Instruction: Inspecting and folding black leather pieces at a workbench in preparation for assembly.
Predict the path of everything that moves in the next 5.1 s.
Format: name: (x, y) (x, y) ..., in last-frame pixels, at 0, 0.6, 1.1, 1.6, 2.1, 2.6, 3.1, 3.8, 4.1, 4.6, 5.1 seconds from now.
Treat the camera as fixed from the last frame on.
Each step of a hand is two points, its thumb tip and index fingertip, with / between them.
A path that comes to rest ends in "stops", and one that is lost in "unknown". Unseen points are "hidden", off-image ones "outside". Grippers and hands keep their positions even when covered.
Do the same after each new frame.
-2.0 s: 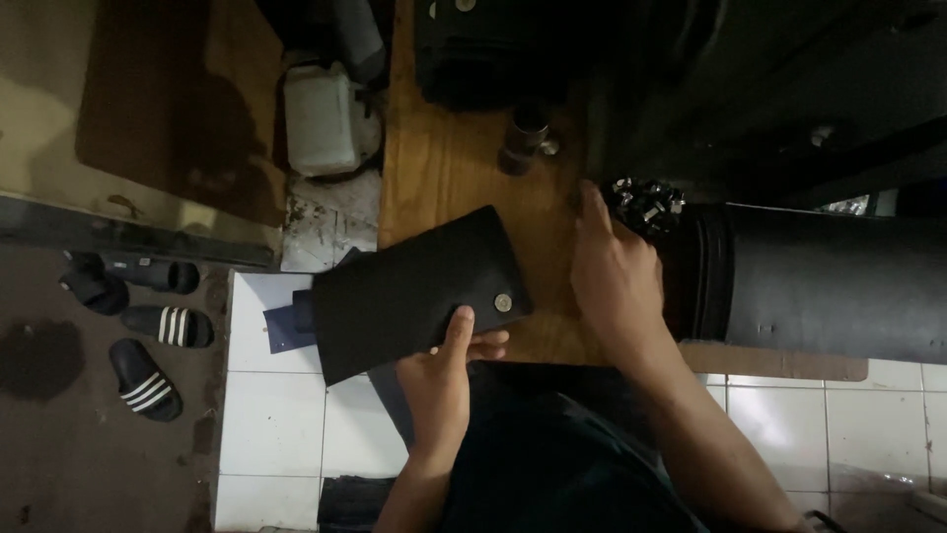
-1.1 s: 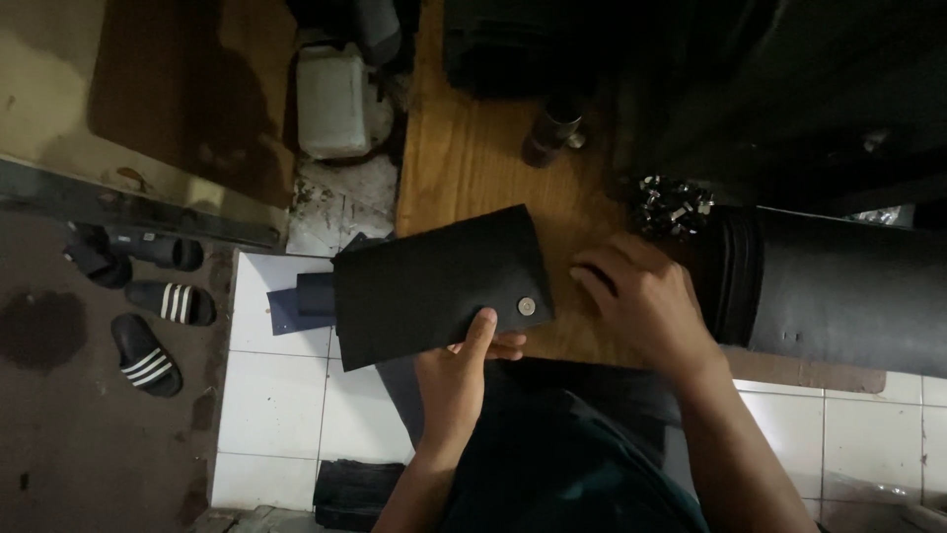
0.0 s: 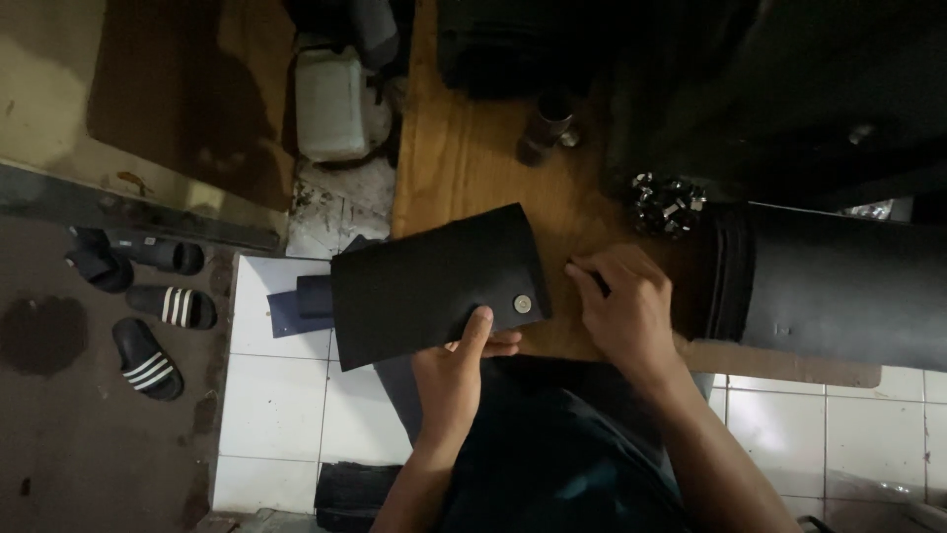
black leather panel with blue backing and snaps: (436, 286) (495, 268) (461, 268) (460, 259) (462, 257) (467, 253) (435, 264) (438, 258) (448, 257) (464, 252) (399, 286)
small metal snap fastener: (571, 262) (591, 271) (547, 325) (464, 356) (471, 346) (476, 341) (474, 349) (485, 348) (480, 349) (488, 342) (459, 351)
left hand: (488, 317)/(487, 310) (339, 321)/(406, 291) (416, 338)/(431, 331) (433, 344)/(438, 360) (438, 349)/(442, 349) (449, 360)/(438, 409) (429, 360)/(448, 377) (440, 364)/(445, 392) (449, 364)/(443, 405) (457, 366)/(451, 414) (445, 399)/(427, 376)
right hand: (575, 270)/(580, 262) (595, 275)/(597, 265) (549, 336)/(560, 315) (470, 360)/(465, 353) (473, 350)/(471, 338) (480, 346)/(497, 269) (474, 357)/(535, 254) (488, 353)/(486, 348) (485, 350)/(485, 337) (488, 351)/(507, 266) (458, 361)/(468, 342)

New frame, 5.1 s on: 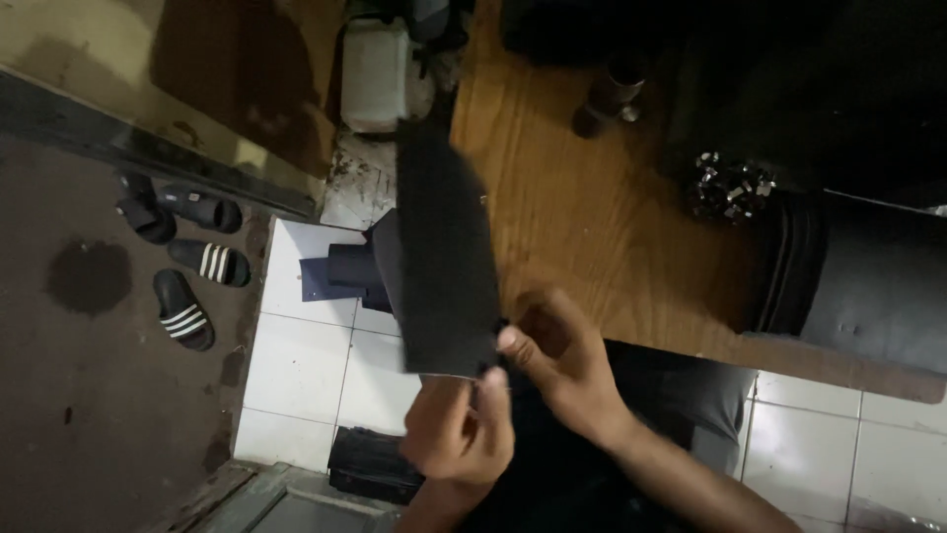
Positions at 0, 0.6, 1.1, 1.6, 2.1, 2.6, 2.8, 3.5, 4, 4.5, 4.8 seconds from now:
black leather panel with blue backing and snaps: (447, 259) (479, 248) (489, 230) (502, 217) (505, 209) (503, 215) (507, 212) (510, 214) (506, 212) (514, 210) (504, 214)
dark metal cylinder tool: (607, 98) (607, 98) (616, 78) (657, 219) (551, 236) (602, 273) (602, 266) (607, 237) (682, 246) (618, 278) (496, 285)
left hand: (487, 377)/(471, 352) (522, 299)/(542, 262) (534, 268)/(531, 242) (538, 256)/(541, 223) (539, 261)/(547, 231) (513, 261)/(520, 209) (513, 264)/(522, 212) (512, 262)/(525, 211) (547, 235)/(519, 194) (492, 291)/(472, 235) (502, 297)/(465, 230)
right hand: (500, 341)/(509, 324) (621, 273)/(625, 282) (584, 81)/(615, 50) (716, 155)/(683, 169) (540, 216)/(534, 236) (635, 247)/(616, 249) (643, 234)/(613, 245) (633, 183)/(609, 204) (754, 210)/(726, 205) (664, 234)/(646, 245) (494, 251)/(484, 269)

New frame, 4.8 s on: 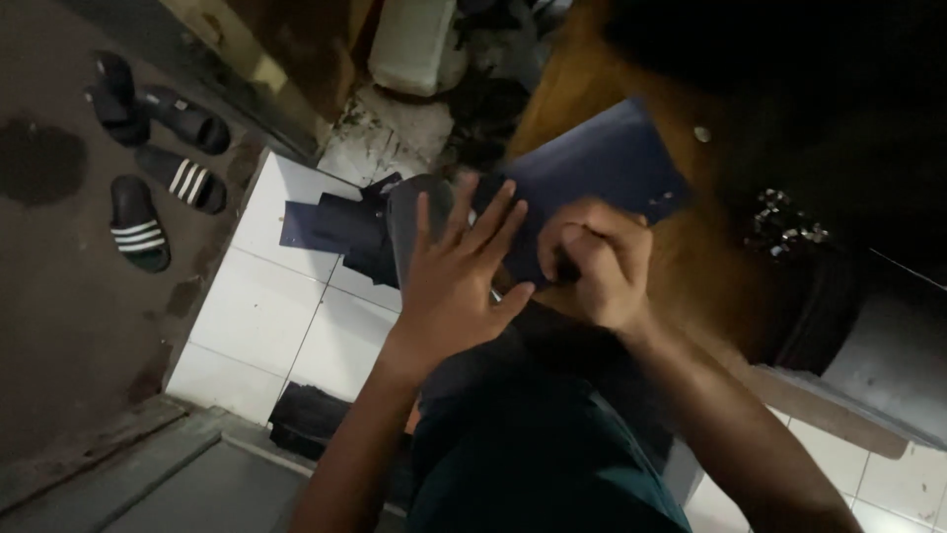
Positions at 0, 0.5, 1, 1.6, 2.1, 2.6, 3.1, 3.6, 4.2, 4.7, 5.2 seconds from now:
black leather panel with blue backing and snaps: (570, 200) (569, 199) (568, 196) (570, 199) (570, 202) (577, 194) (576, 200) (575, 202) (567, 209) (565, 230) (533, 283)
dark metal cylinder tool: (567, 264) (504, 282) (591, 251) (538, 273) (563, 256) (583, 250) (528, 281) (562, 264) (705, 266) (756, 286) (756, 286)
small metal snap fastener: hidden hidden hidden hidden hidden hidden hidden hidden (530, 278) (482, 263) (452, 278)
left hand: (541, 281)/(525, 205) (536, 282)/(526, 206) (540, 291)/(525, 204) (545, 298)/(525, 207) (536, 283)/(527, 205) (542, 299)/(532, 200) (535, 320)/(533, 207) (529, 314)/(531, 205) (534, 310)/(544, 239) (473, 257)/(463, 265) (441, 272)/(448, 283)
right hand: (566, 230)/(545, 247) (500, 260)/(498, 273) (614, 215)/(588, 231) (531, 252)/(527, 276) (588, 218)/(548, 224) (628, 203)/(603, 218) (526, 251)/(517, 263) (546, 239)/(540, 234) (769, 249)/(732, 234) (744, 323)/(802, 313) (603, 279)/(668, 211)

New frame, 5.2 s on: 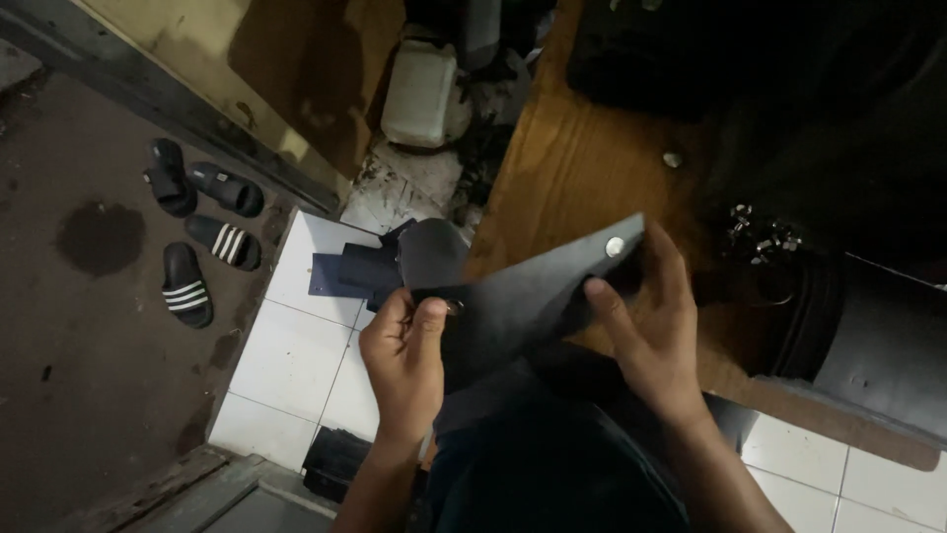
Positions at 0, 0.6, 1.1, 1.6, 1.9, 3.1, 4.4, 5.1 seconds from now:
black leather panel with blue backing and snaps: (525, 303) (523, 308) (528, 308) (526, 312) (526, 321) (512, 296) (613, 114) outside
small metal snap fastener: (451, 306) (430, 288) (431, 291) (431, 295) (437, 286) hidden (555, 145) (645, 66)
left hand: (441, 302)/(449, 311) (438, 290)/(429, 291) (441, 288)/(446, 299) (439, 289)/(421, 286) (406, 280)/(410, 269) (430, 286)/(421, 314) (558, 163)/(554, 135) (692, 30)/outside
right hand: (590, 294)/(643, 225) (595, 300)/(612, 285) (607, 297)/(624, 286) (602, 296)/(621, 288) (613, 312)/(633, 299) (599, 267)/(596, 267) (624, 316)/(646, 246) (658, 401)/(640, 365)

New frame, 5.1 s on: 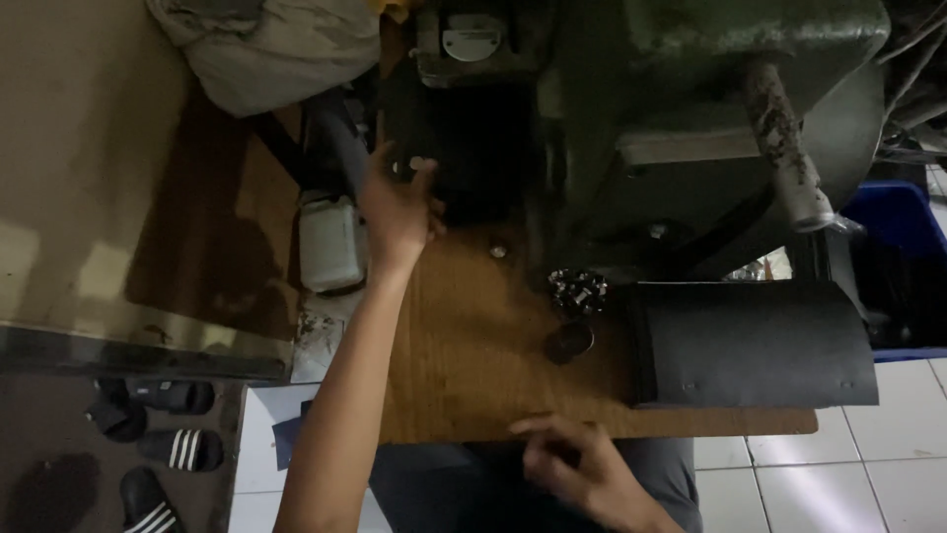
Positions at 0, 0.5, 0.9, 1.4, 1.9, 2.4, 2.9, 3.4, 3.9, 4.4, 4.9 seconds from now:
black leather panel with blue backing and snaps: (451, 126) (466, 150) stops
plain black leather panel: (758, 343) (758, 343) (758, 343) (758, 343) (796, 353) (524, 412) (452, 377) stops
dark metal cylinder tool: (570, 341) (540, 329) (498, 253) (515, 251) stops
small metal snap fastener: (401, 204) (432, 147) stops
small metal snap fastener: hidden hidden hidden hidden hidden hidden hidden (575, 294) (542, 388) (563, 398) (582, 408)
left hand: (429, 163)/(403, 140) (556, 362)/(535, 299) (507, 273)/(481, 266) (645, 398)/(626, 352) (710, 431)/(684, 362) (427, 463)/(377, 437) (439, 418)/(405, 395) (433, 421)/(417, 396) (532, 402)/(526, 378) (519, 370)/(520, 361) (537, 329)/(533, 314)
right hand: (534, 462)/(512, 432) (537, 400)/(557, 325) (547, 434)/(545, 419) (867, 435)/(910, 399) (919, 437)/(908, 401) (665, 463)/(667, 437) (591, 331)/(611, 289) (577, 303)/(581, 298) (558, 395)/(551, 394) (523, 465)/(527, 461) (584, 413)/(591, 403)

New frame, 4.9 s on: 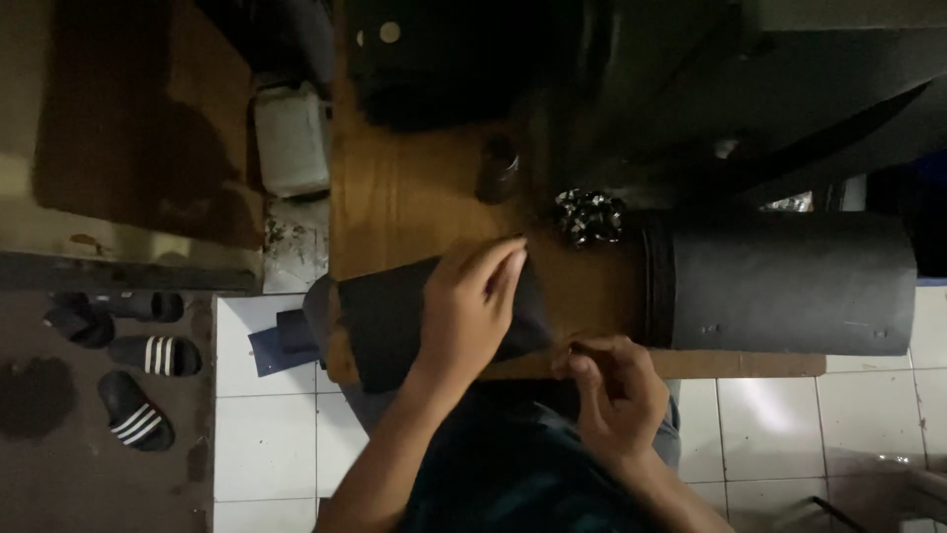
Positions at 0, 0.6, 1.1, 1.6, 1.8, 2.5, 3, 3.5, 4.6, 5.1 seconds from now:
plain black leather panel: (414, 323) (414, 323) (414, 323) (414, 323) (414, 323) (408, 358) (358, 350) (325, 362) (392, 405) (345, 350)
small metal snap fastener: (571, 351) (513, 344) (517, 360) (523, 365) (519, 363) (535, 288) (545, 279) (528, 358) (497, 345) (472, 337)
left hand: (527, 262)/(525, 245) (509, 356)/(514, 323) (507, 365)/(518, 349) (517, 374)/(516, 364) (514, 373)/(514, 366) (360, 440)/(330, 355) (429, 374)/(447, 368) (415, 371)/(441, 367) (467, 396)/(471, 374) (415, 367)/(424, 354)
right hand: (572, 356)/(581, 346) (515, 354)/(521, 344) (515, 375)/(521, 354) (517, 385)/(531, 375) (516, 383)/(527, 373) (547, 301)/(542, 288) (552, 292)/(549, 291) (533, 366)/(537, 354) (502, 344)/(487, 324) (486, 330)/(503, 321)

